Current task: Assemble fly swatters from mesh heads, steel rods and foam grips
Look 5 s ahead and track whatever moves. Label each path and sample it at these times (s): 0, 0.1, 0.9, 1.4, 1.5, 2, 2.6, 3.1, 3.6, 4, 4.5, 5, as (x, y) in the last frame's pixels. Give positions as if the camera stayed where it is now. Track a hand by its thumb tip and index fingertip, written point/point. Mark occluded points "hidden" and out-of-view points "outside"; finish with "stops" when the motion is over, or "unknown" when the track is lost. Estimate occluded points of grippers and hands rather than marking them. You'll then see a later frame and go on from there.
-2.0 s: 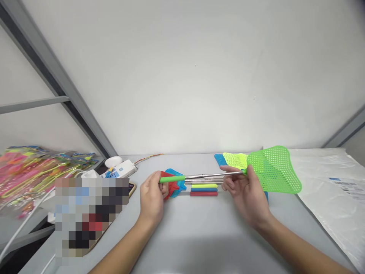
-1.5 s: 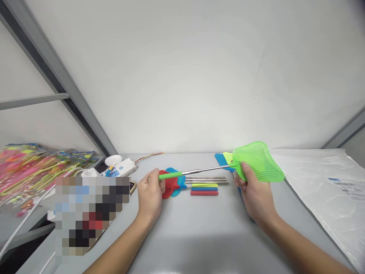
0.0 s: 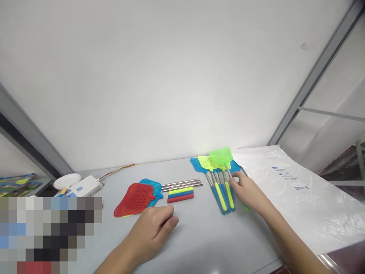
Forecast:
green fly swatter: (231, 177) (229, 176) (223, 171) (216, 171) stops
red foam grip: (181, 199) (181, 199) (181, 199) (181, 199) (181, 199) (181, 199) (174, 208) (173, 210) (175, 208) (173, 208) (171, 208) (169, 207)
telescopic steel rod: (182, 187) (182, 187) (182, 187) (182, 187) (182, 187) (170, 185) (192, 166) (189, 183) (176, 183) (157, 190) hidden hidden
left hand: (174, 217)/(163, 230) (171, 214)/(160, 227) (170, 212)/(159, 224) (171, 209)/(159, 223) (171, 208)/(161, 222) (169, 208)/(165, 210) (173, 210)/(175, 207) (179, 210)/(178, 210) (179, 208)/(175, 218) (175, 201)/(177, 209) (175, 206)/(173, 217) (174, 209)/(174, 213)
right hand: (231, 177)/(229, 177) (230, 177)/(228, 176) (224, 181)/(220, 181) (214, 173)/(210, 167) (197, 177)/(193, 173) (180, 181)/(181, 183) (198, 168)/(196, 167) (197, 186)/(194, 185) (184, 188)/(181, 185) (162, 197)/(159, 193) (149, 173)/(156, 192) (146, 182)/(156, 199)

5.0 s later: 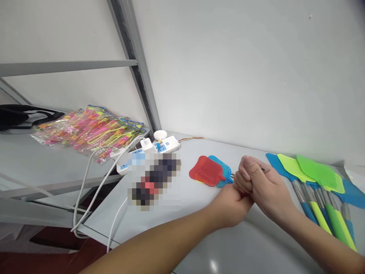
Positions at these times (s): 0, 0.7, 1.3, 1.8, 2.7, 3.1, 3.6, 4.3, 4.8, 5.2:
red mesh swatter head: (206, 170) (206, 170) (209, 155) (315, 150) (328, 166) (330, 169) (337, 172) (332, 179) outside outside
red foam grip: (243, 192) (240, 189) (243, 199) hidden hidden hidden hidden (220, 240) (216, 234) (216, 237)
telescopic steel rod: hidden (246, 173) (251, 184) (275, 184) (281, 194) (283, 194) (284, 193) (304, 205) (329, 205) (318, 210)
left hand: (253, 197)/(252, 202) (255, 188)/(245, 202) (267, 206)/(247, 216) (267, 194)/(262, 209) (261, 197)/(258, 215) (264, 197)/(256, 213) (266, 199)/(256, 211) (278, 202)/(265, 220) (277, 204)/(261, 219) (280, 207)/(266, 227)
right hand: (248, 160)/(251, 182) (256, 135)/(234, 149) (207, 160)/(215, 163) (304, 160)/(308, 175) (311, 176)/(307, 193) (309, 180)/(313, 197) (310, 182)/(313, 204) (312, 182)/(310, 196) outside (294, 200)/(298, 234)

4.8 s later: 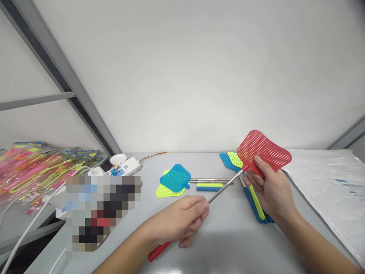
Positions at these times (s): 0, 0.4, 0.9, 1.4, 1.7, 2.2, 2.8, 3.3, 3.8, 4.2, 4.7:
red mesh swatter head: (263, 153) (273, 154) (306, 132) (315, 131) (324, 131) (339, 117) (363, 108) (347, 113) hidden hidden hidden
red foam grip: (160, 250) (160, 253) (152, 242) (152, 238) (153, 243) (150, 236) hidden hidden hidden hidden (176, 176)
telescopic steel rod: (220, 192) (218, 197) (230, 184) (235, 182) (243, 184) (252, 174) (266, 166) (267, 167) (271, 165) (273, 163) (267, 163)
left hand: (208, 201)/(201, 219) (209, 203)/(203, 224) (204, 201)/(194, 219) (204, 201)/(199, 219) (207, 206)/(205, 225) (205, 202)/(195, 218) (197, 197)/(187, 214) (203, 208)/(202, 219) (192, 198)/(187, 213) (189, 196)/(183, 211) (169, 166)/(170, 176)
right hand: (256, 157)/(260, 174) (217, 194)/(225, 220) (256, 160)/(253, 172) (263, 160)/(253, 166) (227, 186)/(219, 197) (248, 172)/(237, 179) (283, 153)/(268, 161) (226, 182)/(219, 191) (278, 154)/(266, 161) (275, 154)/(263, 163) (284, 153)/(273, 159)

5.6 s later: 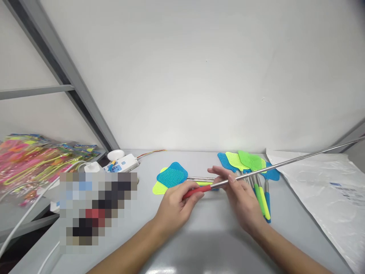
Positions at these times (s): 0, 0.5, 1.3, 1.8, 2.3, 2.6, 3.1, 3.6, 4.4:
red mesh swatter head: hidden (352, 154) (340, 185) (302, 165) (279, 182) (252, 161) (247, 162) (256, 160) (259, 131)
red foam grip: (197, 191) (185, 184) (203, 201) (188, 189) (202, 200) (186, 185) (185, 187) (206, 190) (282, 177)
telescopic steel rod: (279, 165) (260, 172) (255, 196) (237, 180) (230, 195) (213, 178) (210, 177) (224, 178) (274, 160)
left hand: (200, 194)/(200, 192) (190, 186)/(187, 185) (209, 203)/(206, 204) (195, 189)/(190, 192) (209, 200)/(205, 206) (194, 183)/(193, 189) (193, 184)/(193, 190) (204, 192)/(208, 195) (198, 193)/(197, 199)
right hand: (230, 176)/(215, 170) (285, 154)/(268, 148) (232, 180)/(211, 183) (270, 157)/(243, 157) (237, 175)/(210, 182) (235, 171)/(221, 166) (252, 161)/(246, 166) (217, 180)/(213, 181) (276, 172)/(272, 169)

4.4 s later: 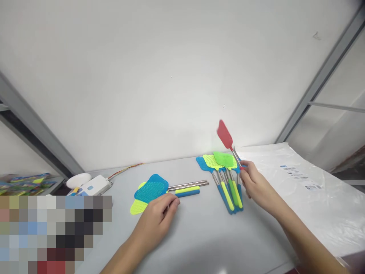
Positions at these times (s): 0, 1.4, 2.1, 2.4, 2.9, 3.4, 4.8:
red mesh swatter head: (225, 135) (231, 159) (230, 162) stops
red foam grip: (244, 170) (236, 192) (232, 195) stops
telescopic steel rod: (237, 158) (233, 174) (232, 176) stops
telescopic steel rod: (189, 186) (189, 186) (189, 186) (180, 188) (184, 173) (188, 176) (180, 182)
blue foam grip: (188, 193) (188, 193) (188, 193) (188, 193) (186, 204) (182, 207) (180, 213)
left hand: (178, 202)/(179, 209) (172, 200)/(172, 202) (173, 198)/(175, 199) (177, 205)/(178, 202) (179, 209)/(179, 206) (186, 211)/(183, 209) (184, 214)/(182, 218)
right hand: (240, 167)/(238, 165) (234, 181)/(231, 175) (222, 169)/(221, 172) (188, 181)/(189, 184) (194, 174)/(193, 174) (193, 174)/(192, 169) (158, 180)/(174, 195)

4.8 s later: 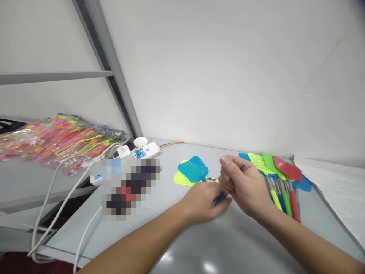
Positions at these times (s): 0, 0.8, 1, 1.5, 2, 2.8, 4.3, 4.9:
telescopic steel rod: (242, 169) (234, 177) (236, 179) (233, 177) (223, 182) (229, 191) (232, 196) (234, 194)
blue foam grip: (220, 198) (218, 200) (219, 200) (217, 200) (220, 201) (216, 209) (197, 231) (198, 230)
blue mesh swatter head: (193, 169) (193, 169) (193, 169) (193, 169) (193, 169) (187, 179) (265, 171) (260, 171)
left hand: (228, 201)/(224, 203) (224, 203)/(224, 205) (225, 203)/(224, 205) (223, 201)/(225, 203) (224, 204)/(226, 197) (230, 205)/(215, 212) (237, 211)/(240, 208) (237, 203)/(238, 211)
right hand: (222, 159)/(232, 180) (215, 170)/(225, 189) (216, 171)/(226, 190) (213, 173)/(219, 186) (198, 158)/(202, 158) (190, 169)/(190, 165) (272, 164)/(269, 154) (268, 167)/(261, 159)

